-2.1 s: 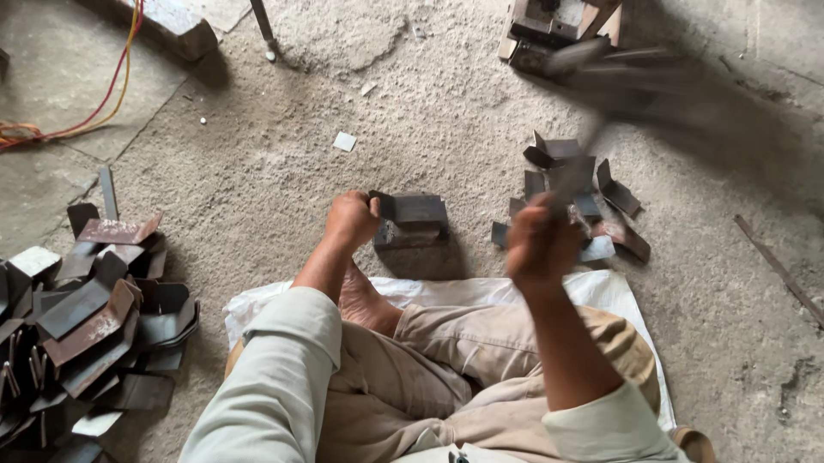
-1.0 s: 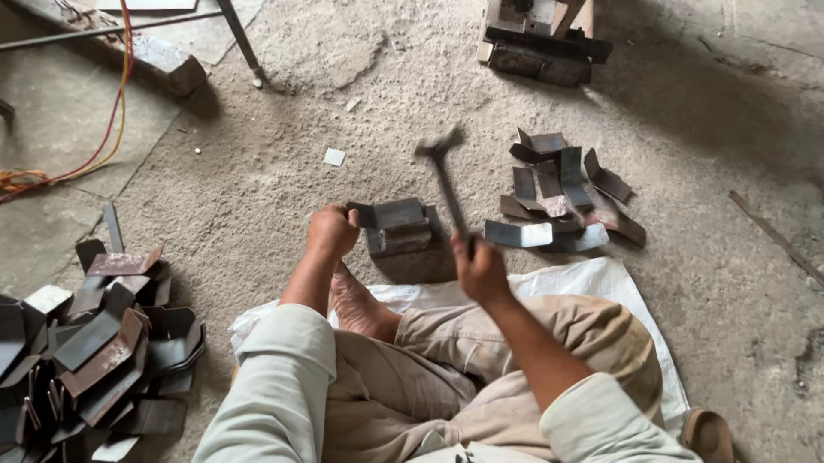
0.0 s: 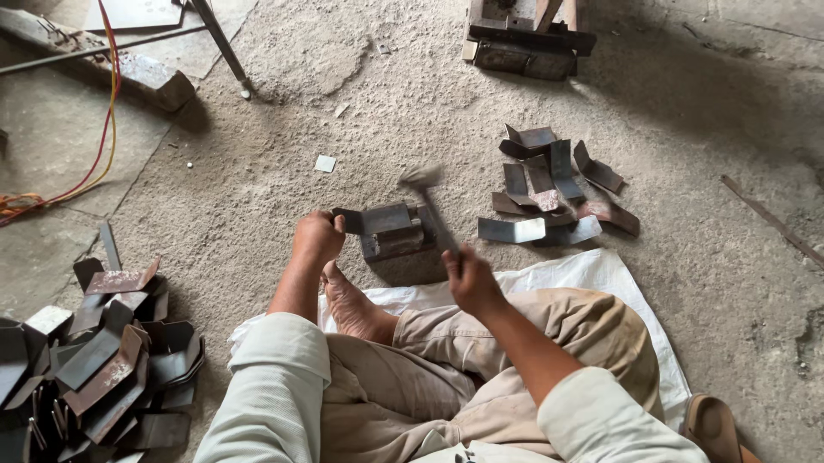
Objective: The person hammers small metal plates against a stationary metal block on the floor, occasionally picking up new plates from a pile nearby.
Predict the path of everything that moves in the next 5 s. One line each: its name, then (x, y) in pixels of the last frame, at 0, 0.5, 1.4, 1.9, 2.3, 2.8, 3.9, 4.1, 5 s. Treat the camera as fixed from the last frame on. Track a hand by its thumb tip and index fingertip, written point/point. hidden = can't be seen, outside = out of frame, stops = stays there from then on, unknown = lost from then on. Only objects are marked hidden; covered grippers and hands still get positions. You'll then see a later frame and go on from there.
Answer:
ball-peen hammer: (438, 221) (478, 259) (457, 291) (454, 290) (452, 295) (443, 294) (406, 236) (462, 167) (608, 179)
dark grey bent metal plate: (375, 220) (377, 215) (507, 178) stops
rusty bent metal plate: (109, 373) (109, 373) (109, 373) (109, 373) (216, 299) (342, 211) (379, 220) stops
left hand: (340, 217)/(333, 225) (342, 212)/(344, 228) (187, 310)/(172, 305) (170, 335)/(137, 338) (178, 345)/(141, 334) (300, 200)/(296, 215) (356, 217)/(354, 225) stops
right hand: (444, 253)/(452, 259) (479, 275)/(476, 292) (461, 298)/(467, 311) (460, 296)/(464, 310) (455, 301)/(460, 316) (442, 304)/(450, 318) (427, 262)/(428, 272) (463, 223)/(459, 234) (513, 233)/(500, 227)

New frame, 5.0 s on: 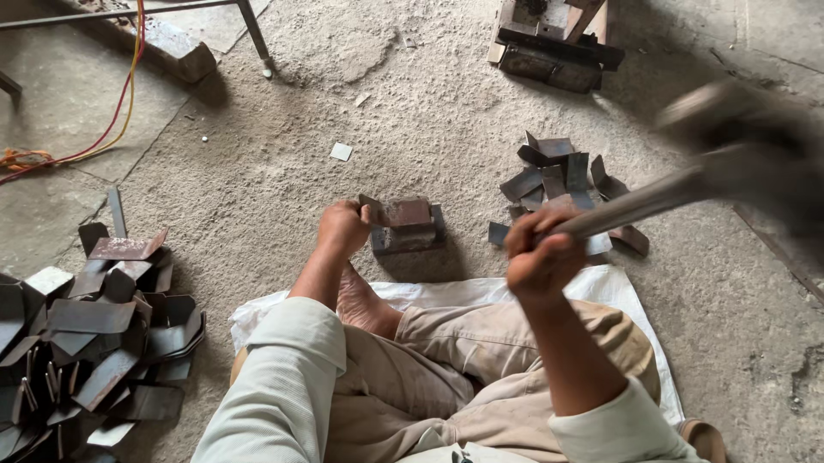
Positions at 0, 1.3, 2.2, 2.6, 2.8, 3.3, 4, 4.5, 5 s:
ball-peen hammer: (644, 199) (495, 202) (468, 279) (468, 279) (471, 278) (474, 280) (472, 280) stops
rusty bent metal plate: (398, 212) (397, 210) (388, 188) (386, 189) (405, 189) (407, 224) (408, 194) (403, 183) (393, 174)
left hand: (369, 206)/(365, 213) (365, 203)/(358, 212) (359, 187)/(369, 192) (362, 187)/(372, 197) (366, 196)/(371, 213) (367, 214)/(363, 227) (370, 218)/(369, 183) (369, 207)/(376, 192) (375, 184)/(381, 182)
right hand: (540, 242)/(524, 234) (480, 245)/(482, 253) (464, 288)/(468, 303) (463, 288)/(467, 302) (465, 286)/(468, 300) (466, 286)/(475, 302) (463, 285)/(470, 297) (460, 288)/(468, 300) (456, 288)/(459, 305)

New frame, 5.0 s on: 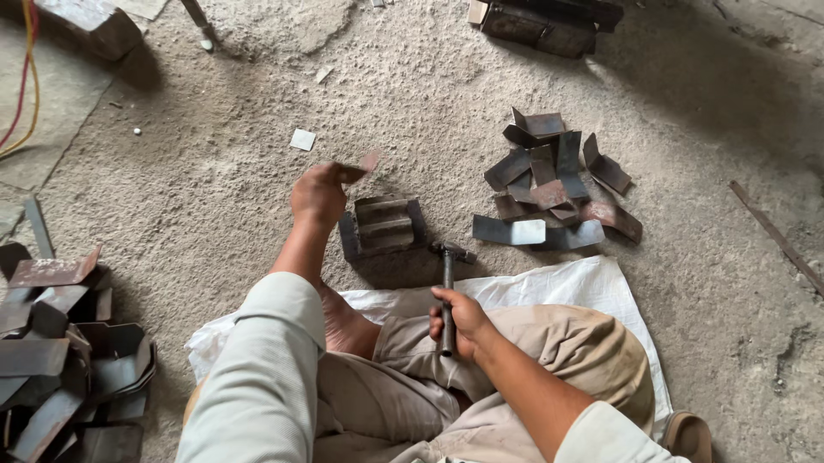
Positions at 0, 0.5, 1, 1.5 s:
ball-peen hammer: (448, 286) (459, 275) (475, 265) (475, 269)
rusty bent metal plate: (357, 168) (387, 242) (399, 251) (376, 218)
left hand: (336, 177)/(344, 174) (367, 247)/(368, 248) (382, 252)/(384, 251) (364, 246)/(363, 242)
right hand: (435, 291)/(440, 309) (450, 276)/(453, 286) (465, 283)/(466, 283) (456, 293)/(462, 299)

